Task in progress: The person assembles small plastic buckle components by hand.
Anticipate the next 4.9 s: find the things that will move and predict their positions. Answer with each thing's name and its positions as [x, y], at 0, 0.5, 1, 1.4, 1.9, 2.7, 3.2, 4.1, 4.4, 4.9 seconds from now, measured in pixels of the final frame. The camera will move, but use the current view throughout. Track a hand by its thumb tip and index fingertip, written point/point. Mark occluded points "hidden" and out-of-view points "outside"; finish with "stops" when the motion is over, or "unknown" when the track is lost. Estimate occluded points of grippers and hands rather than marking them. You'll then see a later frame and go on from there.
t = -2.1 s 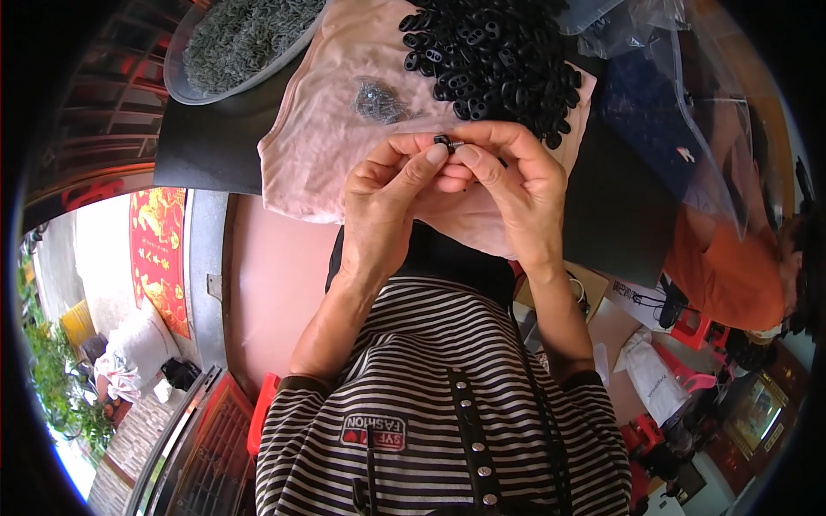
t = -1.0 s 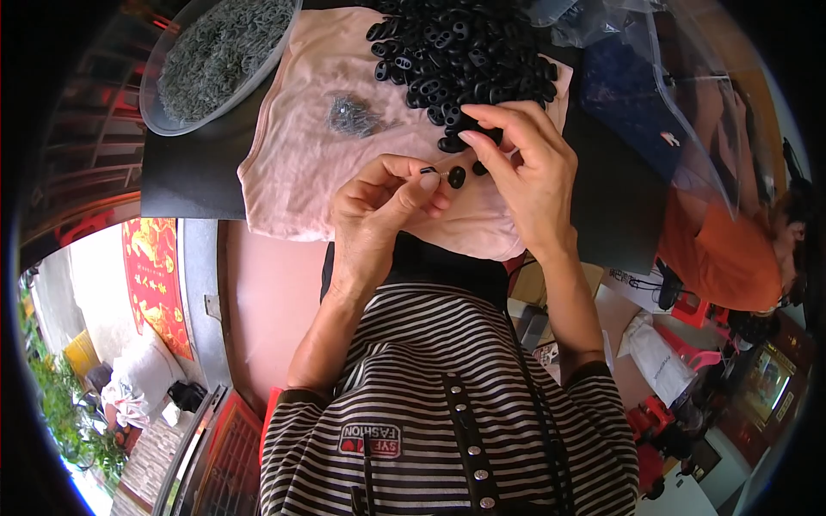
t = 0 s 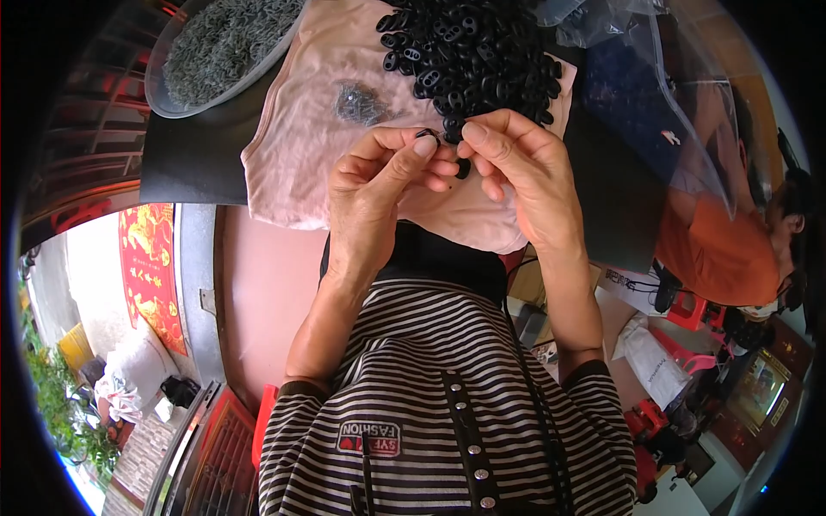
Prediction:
black oval buckle base with insert: [426, 135] [430, 146] [420, 144] [430, 145] [429, 147] [433, 153] [445, 155] [451, 172] [454, 183] [462, 178]
black oval buckle cover: [458, 133] [458, 134] [471, 135] [461, 137] [456, 136] [445, 150] [448, 153] [455, 169] [457, 181] [463, 176]
left hand: [420, 139]/[432, 140] [426, 152]/[432, 151] [417, 152]/[423, 151] [424, 154]/[430, 153] [424, 154]/[427, 151] [427, 160]/[433, 151] [432, 163]/[437, 162] [441, 188]/[441, 143] [443, 196]/[444, 169] [444, 185]/[449, 165]
right hand: [477, 129]/[465, 131] [484, 136]/[468, 141] [491, 127]/[472, 138] [486, 135]/[473, 147] [479, 140]/[466, 144] [459, 159]/[458, 165] [459, 173]/[461, 164] [462, 193]/[470, 155] [464, 203]/[470, 173] [460, 195]/[470, 169]

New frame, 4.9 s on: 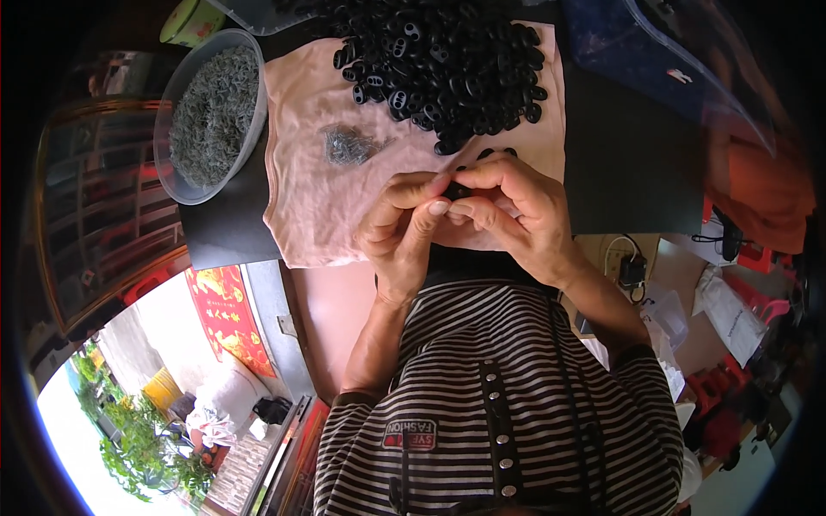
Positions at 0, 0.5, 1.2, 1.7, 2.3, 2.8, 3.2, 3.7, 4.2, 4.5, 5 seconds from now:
black oval buckle base with insert: [456, 192] [449, 185] [450, 182] [449, 182] [439, 196] [440, 162] [419, 167] [422, 168] [414, 176] [424, 180] [428, 211]
black oval buckle cover: [457, 190] [449, 181] [451, 179] [450, 180] [440, 195] [441, 162] [421, 165] [423, 166] [414, 174] [423, 178] [428, 210]
left hand: [442, 203]/[440, 183] [437, 202]/[428, 170] [440, 198]/[425, 165] [447, 198]/[440, 188] [446, 217]/[443, 216] [410, 176]/[429, 173] [409, 183]/[417, 150] [422, 187]/[415, 139] [405, 188]/[404, 172] [419, 193]/[414, 172] [428, 221]/[428, 205]
right hand: [458, 211]/[459, 182] [457, 204]/[459, 163] [462, 193]/[452, 160] [458, 191]/[454, 175] [438, 203]/[453, 202] [448, 138]/[450, 171] [426, 153]/[433, 184] [430, 154]/[437, 193] [429, 160]/[443, 163] [440, 176]/[448, 171] [449, 210]/[453, 204]

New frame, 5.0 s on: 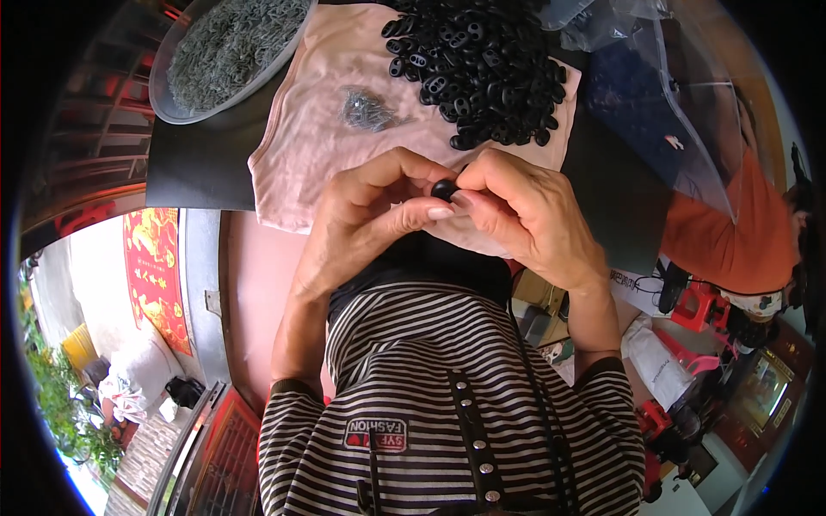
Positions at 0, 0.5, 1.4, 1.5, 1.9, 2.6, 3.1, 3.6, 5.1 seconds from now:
black oval buckle base with insert: [445, 191] [458, 160] [455, 165] [453, 165] [434, 168] [451, 183] [453, 214] [453, 192] [457, 205]
black oval buckle cover: [445, 190] [458, 158] [456, 164] [454, 164] [436, 167] [452, 182] [453, 213] [455, 191] [459, 204]
left hand: [444, 200]/[442, 187] [438, 150]/[453, 158] [432, 167]/[445, 163] [434, 172]/[445, 163] [429, 176]/[430, 164] [441, 184]/[448, 176] [445, 216]/[440, 215] [451, 192]/[448, 191] [440, 209]/[450, 204]
right hand: [468, 194]/[473, 190] [461, 177]/[481, 184] [469, 178]/[475, 181] [466, 179]/[472, 182] [440, 207]/[457, 210] [466, 203]/[478, 195] [471, 236]/[483, 238] [709, 30]/[701, 24] [648, 56]/[639, 46]

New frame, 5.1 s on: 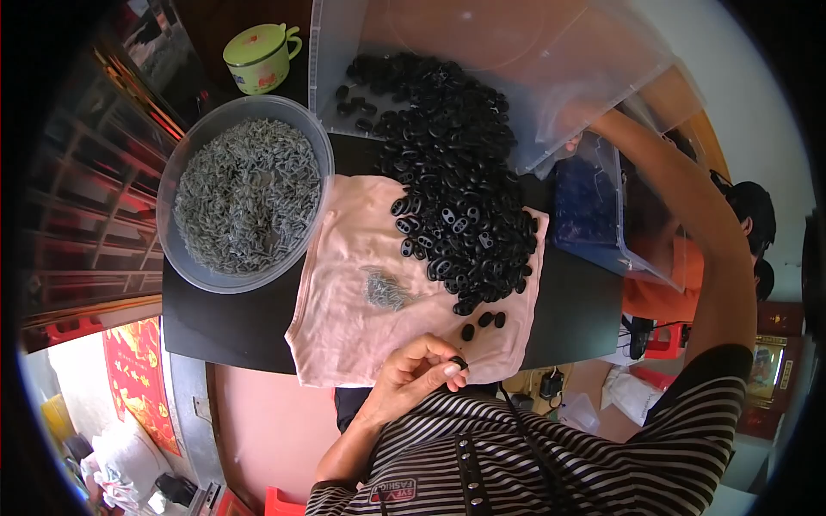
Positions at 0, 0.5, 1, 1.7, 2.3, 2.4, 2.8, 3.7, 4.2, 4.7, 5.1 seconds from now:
black oval buckle base with insert: [458, 364] [454, 371] [451, 366] [452, 362] [452, 357] [448, 359] [446, 367] [458, 366] [439, 343] stops
black oval buckle cover: [460, 362] [455, 369] [451, 365] [453, 361] [454, 356] [450, 358] [447, 365] [459, 365] [438, 342] stops
thin black stick tool: hidden hidden hidden hidden hidden [587, 112] [567, 279] [488, 342] [469, 340] [455, 344] [451, 346]
left hand: [446, 370]/[452, 363] [448, 376]/[453, 368] [446, 370]/[449, 362] [447, 365]/[451, 359] [445, 361]/[448, 357] [445, 361]/[447, 356] [437, 369]/[442, 356] [452, 367]/[457, 358] [434, 355]/[430, 324] stops
right hand: [594, 154]/[584, 145] [540, 127]/[534, 122] [526, 130]/[522, 128] [557, 109]/[543, 97] [591, 112]/[563, 103] [611, 120]/[585, 106] [597, 283]/[573, 269] [491, 346]/[478, 336] [470, 349]/[464, 343] [458, 352]/[463, 343] [457, 356]/[457, 351]

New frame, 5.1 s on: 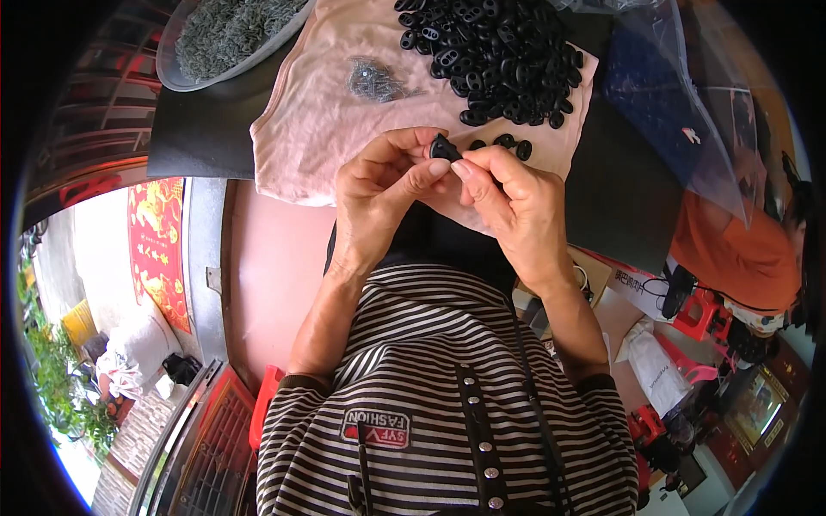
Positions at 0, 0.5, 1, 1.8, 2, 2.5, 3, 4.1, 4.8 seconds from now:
black oval buckle base with insert: [443, 148] [448, 149] [444, 146] [443, 150] [437, 144] [453, 169] [452, 157] [457, 167] [450, 160]
black oval buckle cover: [443, 147] [448, 148] [444, 145] [444, 148] [438, 143] [453, 167] [454, 156] [457, 166] [451, 158]
thin black stick tool: [460, 157] [464, 157] [481, 148] [479, 144] [487, 140] [487, 169] [485, 139] [494, 155] [493, 154]
left hand: [438, 164]/[435, 135] [443, 161]/[440, 138] [438, 157]/[438, 127] [430, 153]/[439, 135] [424, 148]/[432, 127] [448, 178]/[453, 151] [432, 153]/[439, 125] [440, 171]/[437, 135] [427, 155]/[442, 152]
right hand: [465, 172]/[467, 169] [471, 167]/[471, 165] [482, 163]/[486, 156] [470, 152]/[466, 163] [471, 148]/[467, 149] [472, 175]/[479, 167] [472, 153]/[467, 142] [471, 180]/[468, 154] [476, 163]/[474, 156]

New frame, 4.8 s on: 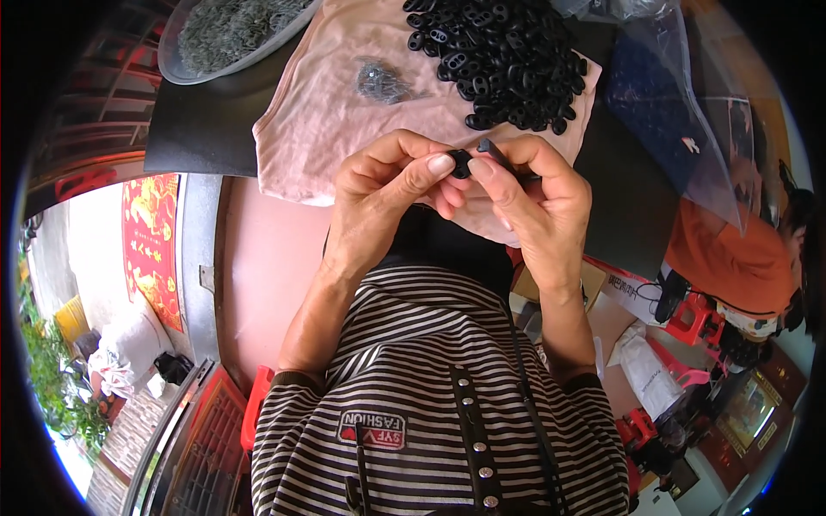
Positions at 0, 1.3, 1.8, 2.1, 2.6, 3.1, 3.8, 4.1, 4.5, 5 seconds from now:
black oval buckle base with insert: [458, 164] [453, 150] [411, 112] [412, 145] [435, 149] [508, 97] [512, 118] [494, 113] [470, 121] [469, 138]
black oval buckle cover: [460, 163] [454, 149] [413, 111] [414, 144] [438, 148] [510, 96] [514, 117] [494, 112] [471, 120] [469, 136]
thin black stick tool: [502, 160] [479, 159] [506, 141] [697, 87] hidden hidden hidden hidden hidden hidden
left hand: [435, 159]/[449, 156] [434, 153]/[449, 135] [396, 115]/[410, 104] [397, 142]/[412, 134] [421, 147]/[430, 138] [497, 104]/[511, 65] [495, 129]/[508, 95] [474, 124]/[482, 97] [447, 125]/[462, 102] [448, 136]/[440, 82]
right hand: [485, 168]/[483, 161] [459, 162]/[483, 152] [477, 156]/[484, 164] [700, 105]/[709, 96] unknown

